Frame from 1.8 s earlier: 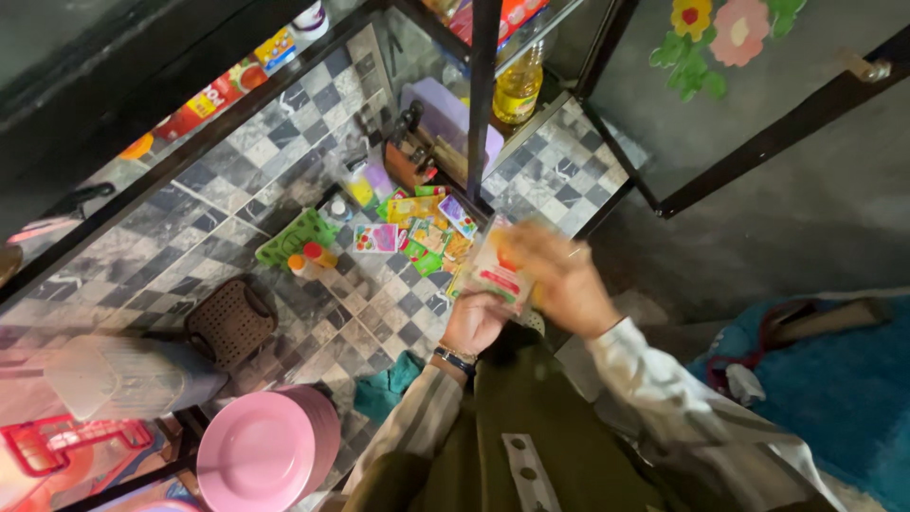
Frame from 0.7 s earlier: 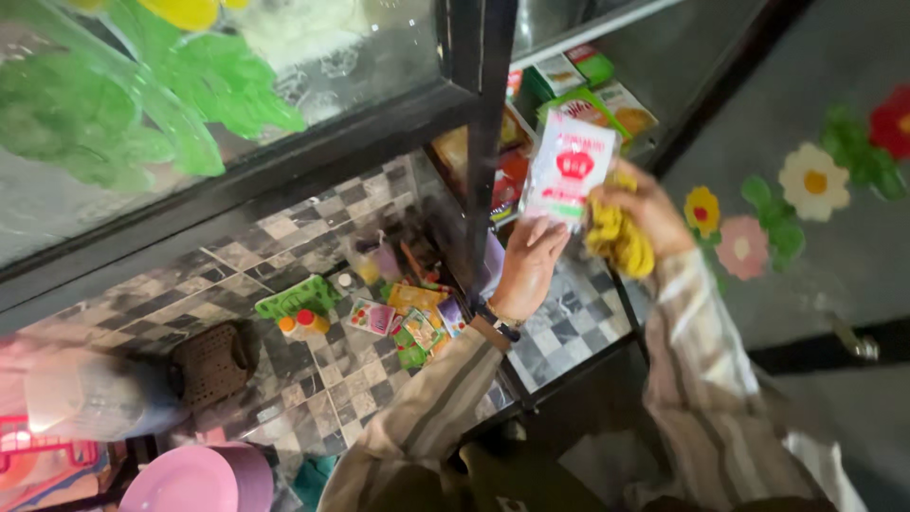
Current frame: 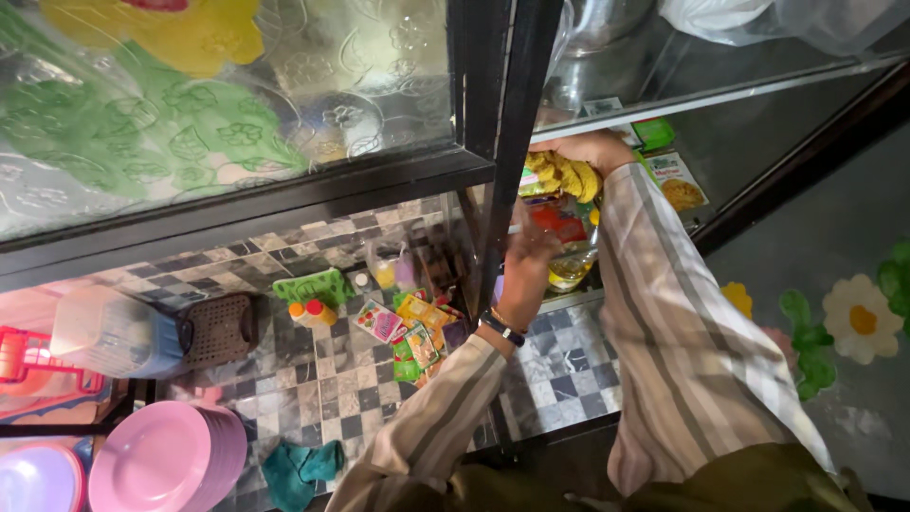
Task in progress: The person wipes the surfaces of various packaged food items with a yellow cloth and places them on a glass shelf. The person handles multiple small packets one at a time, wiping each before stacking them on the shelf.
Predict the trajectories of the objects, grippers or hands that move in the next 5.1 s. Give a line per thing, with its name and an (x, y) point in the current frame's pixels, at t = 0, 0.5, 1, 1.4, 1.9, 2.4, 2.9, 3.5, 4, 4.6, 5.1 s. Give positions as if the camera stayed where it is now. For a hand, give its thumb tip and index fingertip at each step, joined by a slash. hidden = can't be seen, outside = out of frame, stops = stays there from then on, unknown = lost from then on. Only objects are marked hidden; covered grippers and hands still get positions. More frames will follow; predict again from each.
yellow cloth: (563, 176) (587, 187) (479, 391) (456, 370) (448, 367) (475, 459) (398, 476) (478, 467) (420, 431) (389, 463) (454, 453)
white and red Ajinomoto packet: (534, 187) (499, 155) hidden hidden hidden hidden hidden hidden hidden hidden hidden
purple Nutrijell packet: (456, 334) (456, 334) (456, 334) (456, 334) (451, 321) (411, 410) (429, 471) (411, 460) (394, 462) (421, 444) (396, 450)
left hand: (553, 242)/(553, 236) (527, 305)/(526, 256) (406, 346)/(415, 336) (407, 363)/(414, 356) (398, 374)/(407, 367) (406, 394)/(425, 392) (409, 497)/(436, 471) (404, 489)/(424, 451) (394, 489)/(417, 452) (390, 488)/(418, 440) (387, 484)/(416, 430)
right hand: (523, 142)/(515, 137) (600, 153)/(605, 140) (466, 355)/(465, 349) (459, 342)/(456, 330) (463, 341)/(454, 331) (456, 425)/(447, 423) (389, 501)/(389, 464) (494, 453)/(492, 430) (423, 454)/(408, 434) (379, 487)/(359, 461) (473, 450)/(464, 432)

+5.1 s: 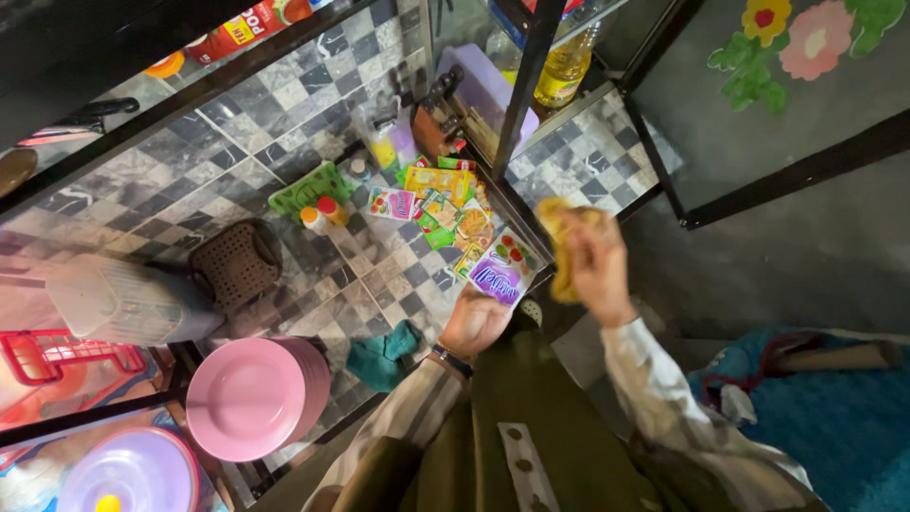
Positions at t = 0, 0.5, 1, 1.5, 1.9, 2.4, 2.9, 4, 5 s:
yellow cloth: (559, 245) (529, 247) (497, 284) (560, 250) (507, 285) (566, 262) (527, 261) (579, 235) (521, 264)
purple Nutrijell packet: (505, 270) (514, 284) (532, 258) (520, 286) (538, 272) (518, 289) (507, 291) (515, 279) (543, 245)
left hand: (505, 312)/(508, 256) (518, 313)/(521, 276) (508, 293)/(519, 270) (512, 318)/(518, 286) (517, 325)/(524, 286) (516, 318)/(520, 286) (513, 319)/(518, 283) (506, 321)/(514, 282) (516, 294)/(528, 262)
right hand: (573, 235)/(561, 220) (538, 266)/(523, 246) (504, 303)/(481, 285) (568, 253)/(553, 234) (510, 309)/(489, 285) (575, 251)/(563, 231) (518, 287)/(497, 264) (581, 253)/(561, 223) (535, 283)/(508, 267)

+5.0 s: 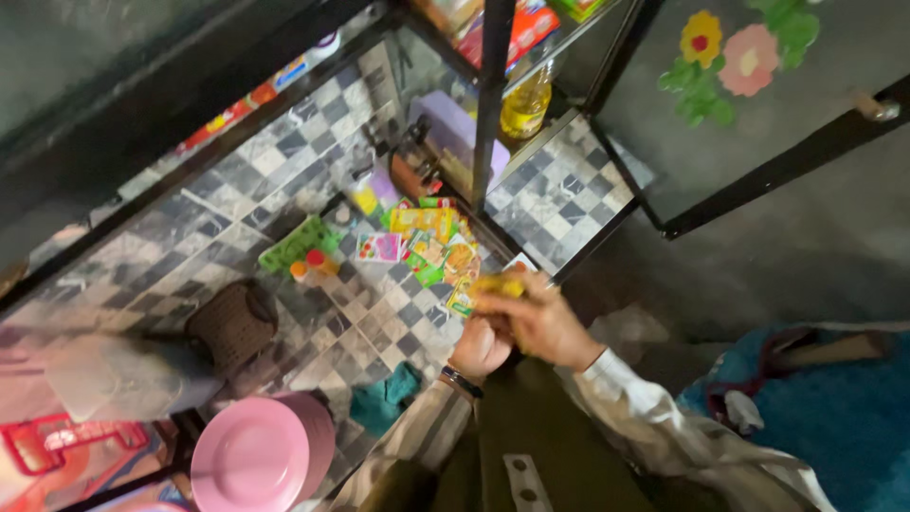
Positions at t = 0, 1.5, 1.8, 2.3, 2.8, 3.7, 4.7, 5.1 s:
yellow cloth: (498, 292) (582, 41) (581, 45) (604, 24) (597, 120) (466, 267) (469, 297) (548, 276)
purple Nutrijell packet: (518, 270) outside outside outside outside hidden hidden hidden
pink Nutrijell packet: (378, 247) (378, 247) (378, 247) (378, 247) (378, 247) (386, 254) (502, 279) (482, 315)
left hand: (500, 318)/(508, 286) (549, 37)/(524, 4) (547, 37)/(526, 4) (558, 41)/(531, 8) (567, 132)/(547, 112) (380, 250)/(373, 247) (494, 337)/(494, 328) (488, 333)/(482, 314)
right hand: (513, 308)/(485, 296) outside/(564, 1) (558, 0)/(558, 11) outside (593, 66)/(579, 83) (482, 249)/(462, 255) (478, 317)/(451, 297) (562, 261)/(545, 242)

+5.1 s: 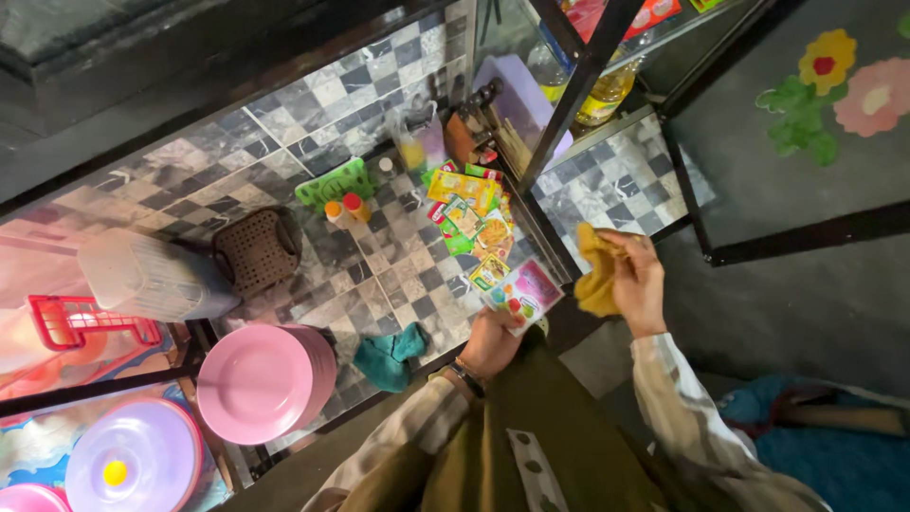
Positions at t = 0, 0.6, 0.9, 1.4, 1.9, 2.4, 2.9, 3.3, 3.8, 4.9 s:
yellow cloth: (596, 272) (546, 285) (570, 282) (530, 297) (479, 314) (550, 280) (499, 297) (536, 272) (533, 274) (554, 260)
pink Nutrijell packet: (522, 296) (523, 314) (519, 305) (513, 324) (509, 293) (489, 311) (494, 319) (500, 300) (512, 314) (502, 291)
left hand: (518, 315)/(517, 296) (523, 335)/(535, 310) (512, 331)/(517, 300) (509, 352)/(519, 307) (480, 303)/(495, 295) (488, 330)/(492, 300) (500, 344)/(502, 308) (496, 331)/(498, 298) (508, 342)/(510, 300) (498, 327)/(501, 282)
right hand: (614, 260)/(601, 237) (567, 308)/(546, 286) (587, 276)/(582, 267) (541, 296)/(538, 282) (488, 333)/(476, 311) (560, 278)/(551, 261) (520, 313)/(496, 295) (554, 282)/(539, 260) (531, 301)/(523, 272) (568, 274)/(547, 243)

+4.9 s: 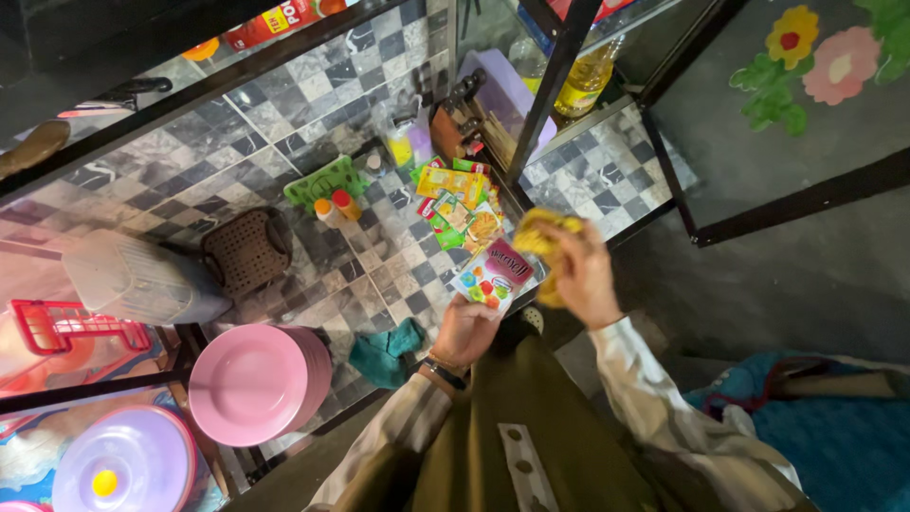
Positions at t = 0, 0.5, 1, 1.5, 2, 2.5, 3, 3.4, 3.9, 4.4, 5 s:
yellow cloth: (545, 245) (522, 259) (477, 297) (569, 241) (496, 274) (495, 272) (559, 241) (467, 297) (560, 247) (494, 291) (477, 286)
pink Nutrijell packet: (493, 276) (500, 296) (515, 265) (503, 281) (493, 305) (487, 305) (499, 285) (511, 266) (496, 286) (495, 265) (517, 257)
left hand: (492, 315)/(492, 270) (499, 325)/(501, 285) (484, 287)/(499, 271) (494, 308)/(498, 274) (506, 319)/(504, 286) (493, 313)/(493, 281) (495, 316)/(493, 273) (483, 292)/(495, 280) (490, 308)/(489, 299) (456, 273)/(486, 261) (474, 271)/(496, 265)
right hand: (559, 258)/(536, 228) (534, 276)/(509, 255) (501, 313)/(474, 291) (583, 248)/(565, 220) (509, 293)/(486, 267) (515, 293)/(494, 268) (571, 252)/(555, 216) (488, 315)/(465, 290) (565, 256)/(555, 231) (516, 306)/(491, 282) (501, 306)/(477, 272)

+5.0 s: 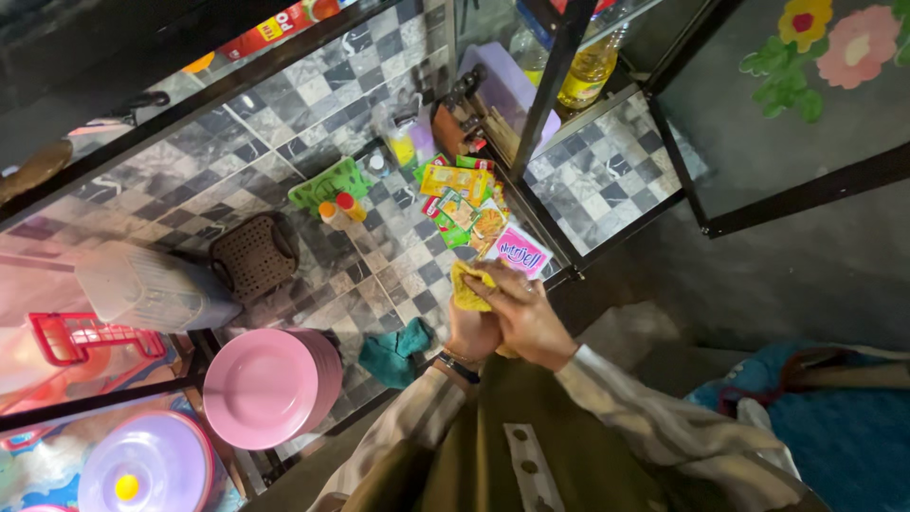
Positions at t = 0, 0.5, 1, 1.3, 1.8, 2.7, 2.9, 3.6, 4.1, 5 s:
yellow cloth: (473, 289) (606, 226) (601, 194) (682, 189) (691, 56) (679, 10) (679, 9) (587, 145) (561, 228) (522, 249)
pink Nutrijell packet: (515, 257) (532, 261) (589, 210) (635, 127) outside outside outside hidden hidden hidden
small green and yellow seasoning sachet: (480, 265) (480, 265) (480, 265) (480, 265) (480, 265) (480, 265) (480, 265) (480, 265) (485, 266) (498, 271)
left hand: (472, 273)/(494, 266) (491, 254)/(521, 236) (556, 190)/(589, 186) (605, 126)/(623, 110) (638, 12)/outside outside outside (513, 179)/(516, 175) (492, 223)/(471, 205) (488, 270)/(491, 252)
right hand: (499, 307)/(472, 274) (618, 248)/(604, 200) (601, 219)/(599, 174) (700, 161)/(680, 141) outside outside outside (623, 105)/(594, 106) (585, 216)/(568, 213) (522, 243)/(520, 233)

